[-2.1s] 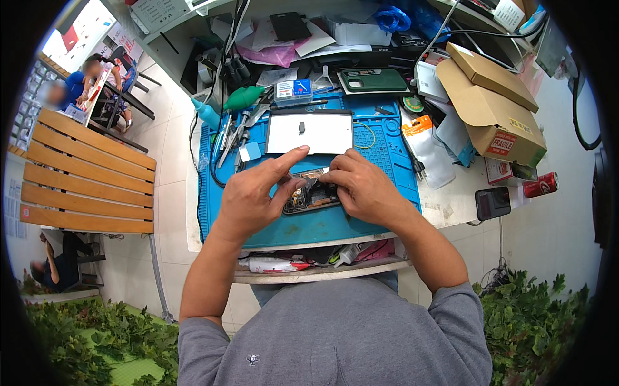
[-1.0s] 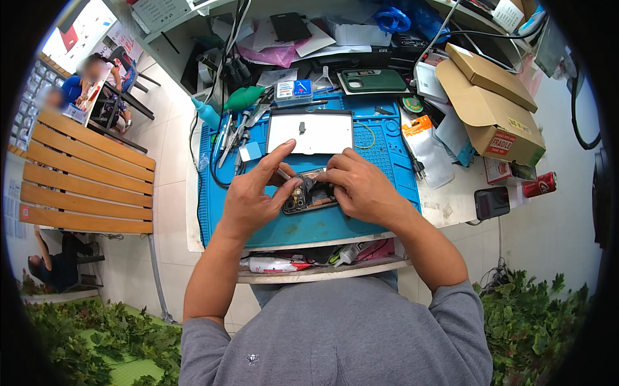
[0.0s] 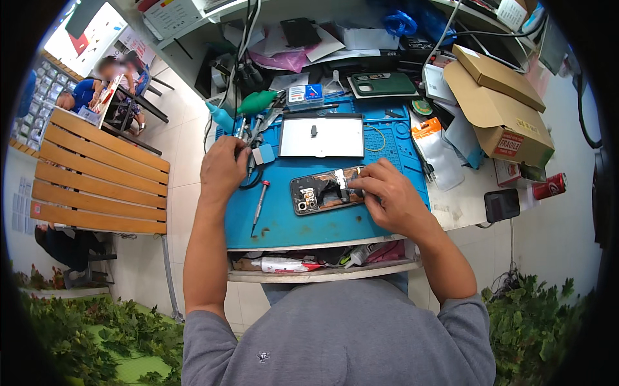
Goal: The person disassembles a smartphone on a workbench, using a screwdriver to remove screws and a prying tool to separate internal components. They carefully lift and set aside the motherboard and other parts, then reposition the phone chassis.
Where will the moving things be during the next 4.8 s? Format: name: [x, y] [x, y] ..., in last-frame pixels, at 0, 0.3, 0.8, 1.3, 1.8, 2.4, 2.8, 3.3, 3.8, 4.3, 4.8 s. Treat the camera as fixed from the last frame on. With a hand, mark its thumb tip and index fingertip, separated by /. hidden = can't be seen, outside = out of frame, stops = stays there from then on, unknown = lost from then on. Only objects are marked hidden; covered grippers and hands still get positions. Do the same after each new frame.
metal tweezers: [239, 148] [237, 148] [224, 157] [243, 165] [300, 180] [308, 180] [313, 182] [302, 183] [295, 172] [294, 172] [288, 118]
left hand: [246, 149]/[241, 144] [235, 154]/[236, 144] [230, 153]/[230, 147] [248, 167]/[245, 156] [302, 188]/[303, 174] [303, 188]/[311, 172] [307, 189]/[316, 175] [301, 189]/[303, 178] [298, 180]/[296, 171] [298, 180]/[297, 169] [299, 123]/[292, 112]
right hand: [369, 194]/[356, 187] [367, 192]/[354, 184] [368, 191]/[354, 183] [366, 192]/[350, 183] [370, 192]/[353, 183] [370, 192]/[354, 183] [371, 193]/[355, 183] [370, 192]/[353, 183] [367, 189]/[353, 181] [360, 191]/[345, 182] [319, 144]/[319, 139]

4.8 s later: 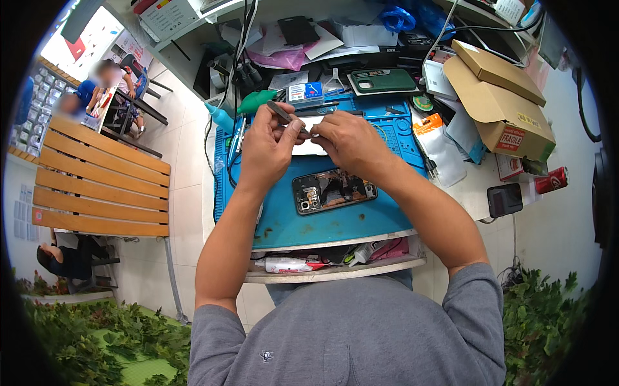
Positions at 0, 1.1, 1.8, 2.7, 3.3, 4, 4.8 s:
metal tweezers: [287, 118] [249, 197] [244, 204] stops
black motherboard cover with flexible film: [318, 184] [318, 184] [323, 188] [334, 187] [336, 189] [330, 190] [311, 191]
left hand: [298, 122]/[290, 111] [256, 217]/[256, 196] [321, 203]/[318, 184] [328, 201]/[328, 185] [328, 201]/[329, 186] [338, 196]/[332, 182] [306, 190]/[307, 170]
right hand: [320, 142]/[319, 137] [331, 216]/[327, 187] [339, 175]/[337, 164] [337, 176]/[337, 175] [339, 176]/[338, 172] [346, 174]/[347, 166] [352, 185]/[341, 162]

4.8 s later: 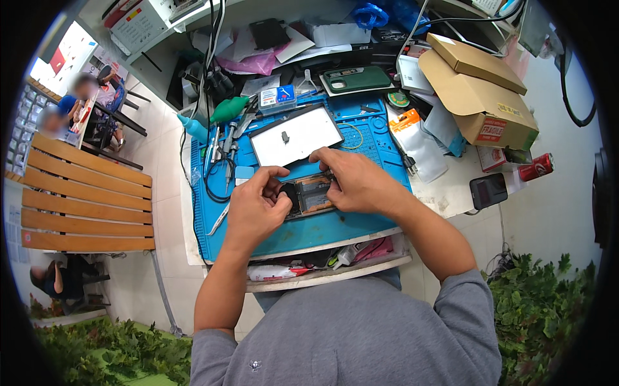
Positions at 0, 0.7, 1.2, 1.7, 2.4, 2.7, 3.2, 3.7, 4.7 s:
opened smartphone chassis: [309, 196] [322, 193] [325, 194] [324, 192] [311, 196] [310, 196] [312, 194] [321, 191] [314, 195]
black motherboard cover with flexible film: [289, 196] [303, 193] [309, 191] [306, 193] [295, 189] [295, 190] [296, 195] [292, 195] [301, 189]
left hand: [283, 195]/[283, 175] [308, 196]/[312, 173] [308, 196]/[315, 178] [308, 193]/[315, 173] [293, 191]/[293, 163] [295, 191]/[294, 165] [290, 190]/[284, 167] [281, 191]/[291, 174] [289, 230]/[286, 181]
right hand: [330, 187]/[317, 165] [334, 181]/[331, 160] [343, 179]/[340, 162] [346, 179]/[340, 161] [324, 197]/[317, 178] [327, 207]/[321, 194] [306, 214]/[309, 193] [299, 208]/[304, 203] [306, 187]/[310, 181]

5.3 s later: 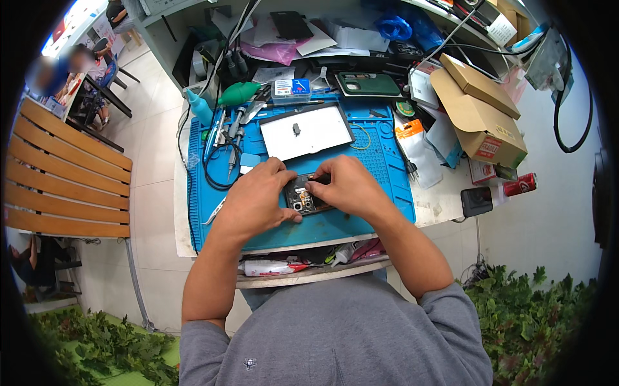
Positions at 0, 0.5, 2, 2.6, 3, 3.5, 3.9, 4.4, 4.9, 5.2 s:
red-capped precision screwdriver: hidden hidden hidden [247, 202] [261, 178] [278, 177] [296, 183] [292, 179] stops
left hand: [297, 223]/[291, 176] [297, 224]/[293, 176] [299, 224]/[295, 176] [245, 212]/[240, 193] [270, 185]/[264, 165] [280, 188]/[266, 146] [288, 193]/[299, 160] [289, 188]/[293, 160] stops

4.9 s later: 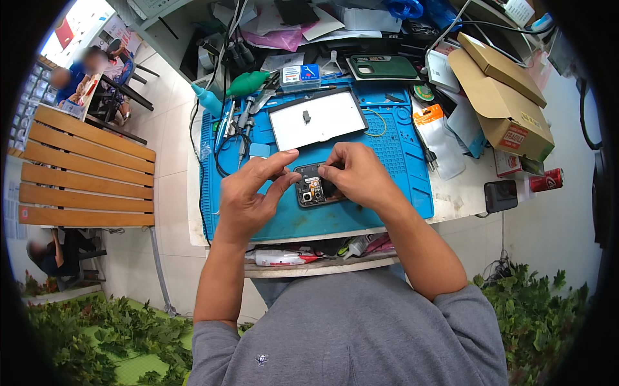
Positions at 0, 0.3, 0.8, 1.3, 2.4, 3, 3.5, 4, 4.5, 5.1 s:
red-capped precision screwdriver: [292, 172] [288, 170] [289, 173] [290, 172] [293, 169] [273, 175] hidden hidden hidden hidden
left hand: [291, 177]/[296, 148] [293, 177]/[297, 147] [289, 179]/[296, 146] [291, 179]/[296, 143] [297, 178]/[298, 133] [282, 185]/[283, 143] [311, 213]/[304, 170] [315, 215]/[309, 171] [315, 214]/[310, 171] [311, 211]/[308, 162]

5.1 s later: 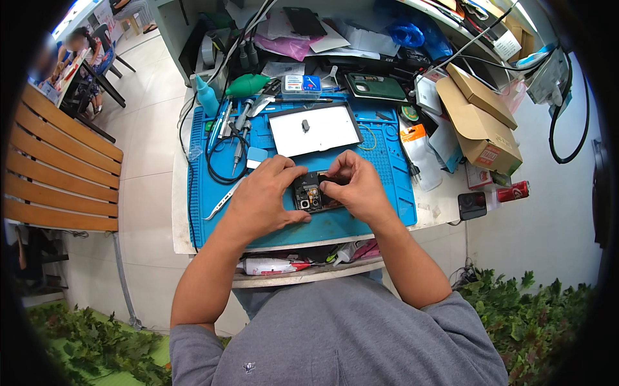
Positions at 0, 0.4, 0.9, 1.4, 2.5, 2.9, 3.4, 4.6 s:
opened smartphone chassis: [326, 191] [327, 194] [326, 194] [327, 192] [331, 193] [335, 194] [339, 196] [326, 195]
black motherboard cover with flexible film: [311, 180] [313, 183] [312, 183] [302, 176] [326, 125] stops
left hand: [304, 218]/[303, 171] [295, 186]/[301, 172] [295, 184]/[301, 173] [279, 171]/[283, 161] [306, 142]/[310, 142] [314, 149]/[312, 144] [325, 163]/[321, 150] [295, 220]/[292, 174]
right hand: [322, 182]/[328, 176] [323, 187]/[320, 177] [321, 185]/[320, 175] [327, 177]/[325, 172] [347, 213]/[346, 170] [342, 217]/[348, 172] stops

